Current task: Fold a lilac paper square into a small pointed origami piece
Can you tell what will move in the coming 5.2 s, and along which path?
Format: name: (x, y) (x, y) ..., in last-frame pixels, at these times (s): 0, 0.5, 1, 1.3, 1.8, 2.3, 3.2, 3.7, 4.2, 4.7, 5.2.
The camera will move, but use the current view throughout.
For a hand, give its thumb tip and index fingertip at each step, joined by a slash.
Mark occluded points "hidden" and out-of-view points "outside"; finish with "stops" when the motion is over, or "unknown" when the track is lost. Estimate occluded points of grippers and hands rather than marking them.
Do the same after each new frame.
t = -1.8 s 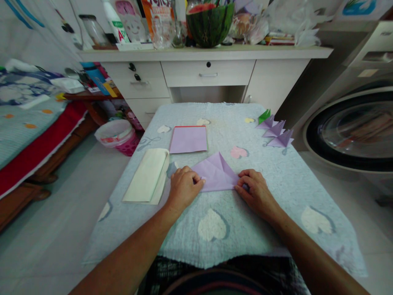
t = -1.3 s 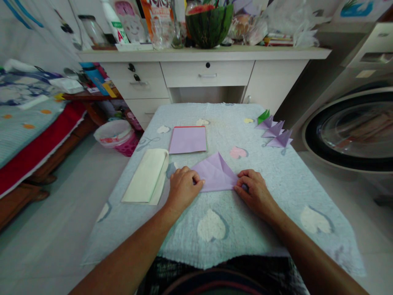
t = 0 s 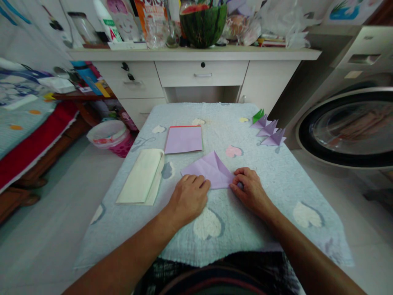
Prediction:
left hand: (207, 193)/(209, 187) (218, 211)/(217, 186) (220, 214)/(220, 188) (221, 216)/(222, 190) (227, 218)/(225, 190) (227, 218)/(224, 189) (229, 215)/(226, 190) (228, 216)/(227, 197) (224, 205)/(223, 197) (221, 205)/(225, 197) (221, 203)/(222, 191)
right hand: (232, 184)/(233, 187) (232, 184)/(233, 187) (233, 184)/(234, 187) (235, 186)/(235, 187) (247, 190)/(239, 184) (237, 185)/(236, 187) (238, 187)/(235, 187) (238, 188)/(236, 189) (240, 189)/(237, 184) (238, 190)/(235, 186) (235, 186)/(234, 188)

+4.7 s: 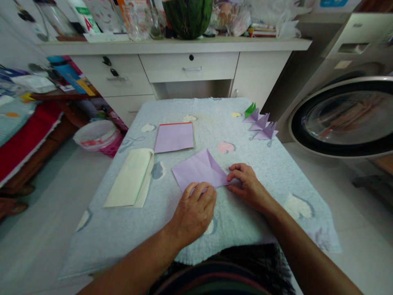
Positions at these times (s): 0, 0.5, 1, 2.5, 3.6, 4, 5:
left hand: (213, 203)/(217, 194) (213, 200)/(214, 189) (214, 202)/(215, 187) (219, 208)/(215, 185) (218, 207)/(216, 186) (218, 206)/(217, 186) (221, 209)/(218, 186)

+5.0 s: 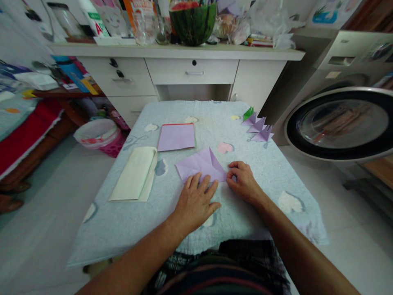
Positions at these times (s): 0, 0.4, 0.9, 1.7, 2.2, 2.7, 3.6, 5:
left hand: (219, 204)/(217, 183) (223, 206)/(221, 183) (227, 207)/(223, 182) (227, 207)/(223, 182) (226, 206)/(223, 182) (226, 206)/(223, 183) (227, 207)/(221, 182) (196, 203)/(193, 184)
right hand: (229, 178)/(228, 180) (229, 178)/(227, 179) (229, 179)/(227, 179) (228, 180)/(228, 173) (227, 178)/(227, 171) (238, 178)/(233, 167) (230, 185)/(218, 179) (204, 204)/(199, 184)

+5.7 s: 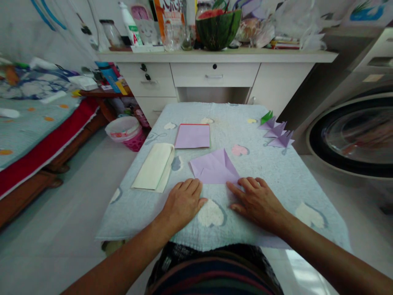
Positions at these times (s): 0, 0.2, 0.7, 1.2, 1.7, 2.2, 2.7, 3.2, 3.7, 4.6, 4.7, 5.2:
left hand: (203, 199)/(202, 187) (202, 197)/(201, 187) (199, 186)/(200, 167) (201, 186)/(205, 167) (207, 183)/(209, 185) (217, 189)/(222, 184) (220, 191)/(224, 190) (219, 192)/(221, 192) (218, 194)/(220, 193) (208, 179)/(209, 177) (207, 179)/(208, 171) (205, 178)/(204, 168)
right hand: (231, 205)/(228, 185) (245, 205)/(241, 186) (226, 183)/(223, 170) (227, 179)/(219, 177) (237, 173)/(227, 173) (245, 187)/(226, 176) (244, 187)/(239, 179) (242, 185)/(238, 186) (242, 184)/(238, 185) (241, 182)/(240, 184) stops

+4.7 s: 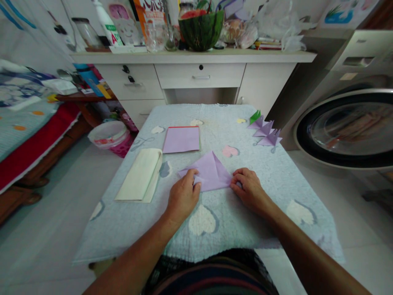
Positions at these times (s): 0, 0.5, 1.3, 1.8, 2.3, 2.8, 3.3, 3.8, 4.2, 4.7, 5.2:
left hand: (197, 183)/(199, 175) (196, 183)/(194, 172) (194, 183)/(192, 171) (194, 182)/(192, 171) (194, 182)/(192, 171) (199, 183)/(202, 183) (219, 210)/(217, 186) (222, 214)/(218, 189) (221, 214)/(219, 190) unknown
right hand: (232, 184)/(232, 186) (231, 184)/(232, 186) (231, 184)/(232, 186) (231, 184)/(232, 186) (231, 184)/(232, 186) (231, 184)/(232, 186) (231, 184)/(232, 186) (232, 183)/(232, 186) (232, 183)/(232, 185) (241, 187)/(235, 187) (235, 183)/(234, 186)

